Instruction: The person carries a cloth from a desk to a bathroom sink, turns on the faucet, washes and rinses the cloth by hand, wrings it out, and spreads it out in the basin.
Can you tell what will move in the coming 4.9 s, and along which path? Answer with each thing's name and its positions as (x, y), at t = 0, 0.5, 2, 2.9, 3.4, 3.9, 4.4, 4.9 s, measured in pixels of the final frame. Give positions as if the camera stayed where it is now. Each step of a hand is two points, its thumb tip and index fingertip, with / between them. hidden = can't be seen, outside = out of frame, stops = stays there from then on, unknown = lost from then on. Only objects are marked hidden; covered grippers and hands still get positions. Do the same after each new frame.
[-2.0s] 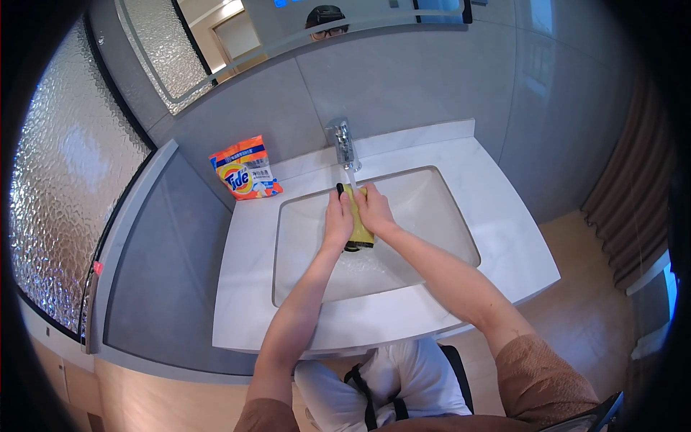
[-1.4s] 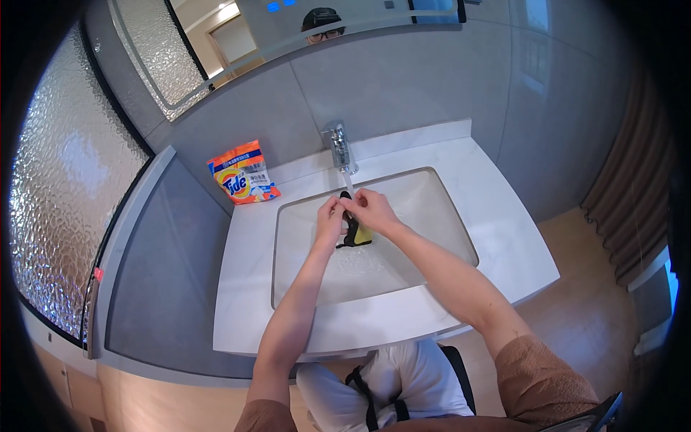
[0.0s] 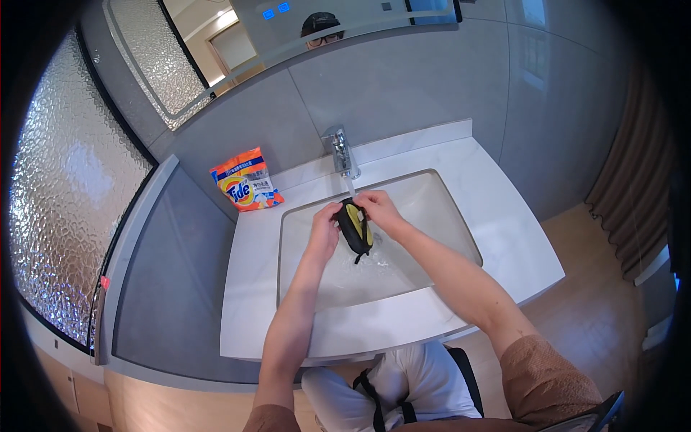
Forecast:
left hand: (338, 206)/(341, 207) (329, 207)/(336, 206) (348, 208)/(343, 204) (343, 210)/(341, 203) (337, 206)/(335, 206) (341, 206)/(340, 206) (334, 200)/(333, 199) (358, 204)/(363, 216)
right hand: (356, 199)/(353, 207) (347, 206)/(347, 210) (350, 197)/(356, 195) (351, 204)/(354, 197) (349, 210)/(355, 200) (348, 209)/(351, 203) (350, 203)/(354, 193) (359, 190)/(365, 189)

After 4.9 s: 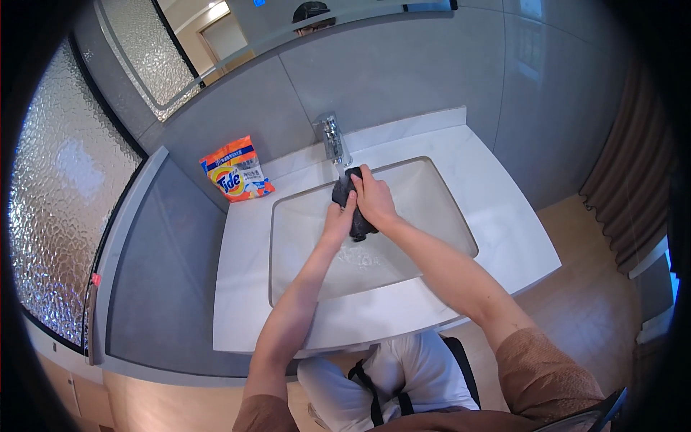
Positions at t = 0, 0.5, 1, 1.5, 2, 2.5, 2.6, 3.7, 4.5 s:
yellow-green and dark gray cloth: (354, 203) (353, 207) (354, 226) (342, 216) (360, 207) (366, 216) (360, 220) (358, 224) (365, 205)
left hand: (352, 191)/(357, 204) (349, 191)/(345, 202) (353, 198)/(348, 205) (336, 191)/(332, 204) (346, 195)/(354, 197) (362, 193)/(355, 210) (363, 196)/(355, 211) (358, 213)/(366, 216) (363, 201)/(356, 211)
right hand: (352, 177)/(358, 176) (359, 180)/(364, 181) (326, 176)/(328, 140) (340, 176)/(341, 140) (358, 188)/(360, 189) (366, 190)/(363, 200) (364, 189)/(359, 198) (357, 206)/(353, 204) (359, 184)/(369, 198)

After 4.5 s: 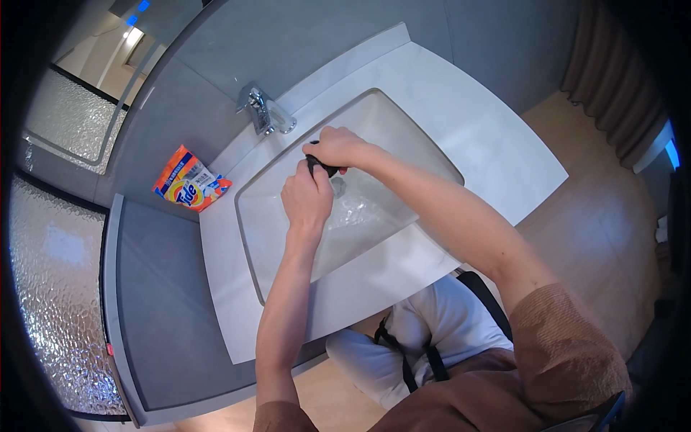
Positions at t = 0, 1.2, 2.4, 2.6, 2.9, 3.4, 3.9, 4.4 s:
yellow-green and dark gray cloth: (322, 164) (319, 187) (312, 175) (308, 164) (302, 166) (295, 199) (319, 200) (329, 195)
left hand: (317, 162)/(315, 174) (304, 166)/(312, 179) (275, 161)/(283, 164) (290, 172)/(282, 171) (260, 191)/(256, 188) (238, 219)/(241, 191) (281, 194)/(276, 186) (339, 207)/(319, 170)
right hand: (308, 144)/(325, 154) (314, 165)/(319, 159) (318, 135)/(324, 135) (316, 117)/(323, 116) (314, 127)/(320, 124) (309, 137)/(316, 136) (326, 166)/(321, 156) (333, 195)/(328, 166)

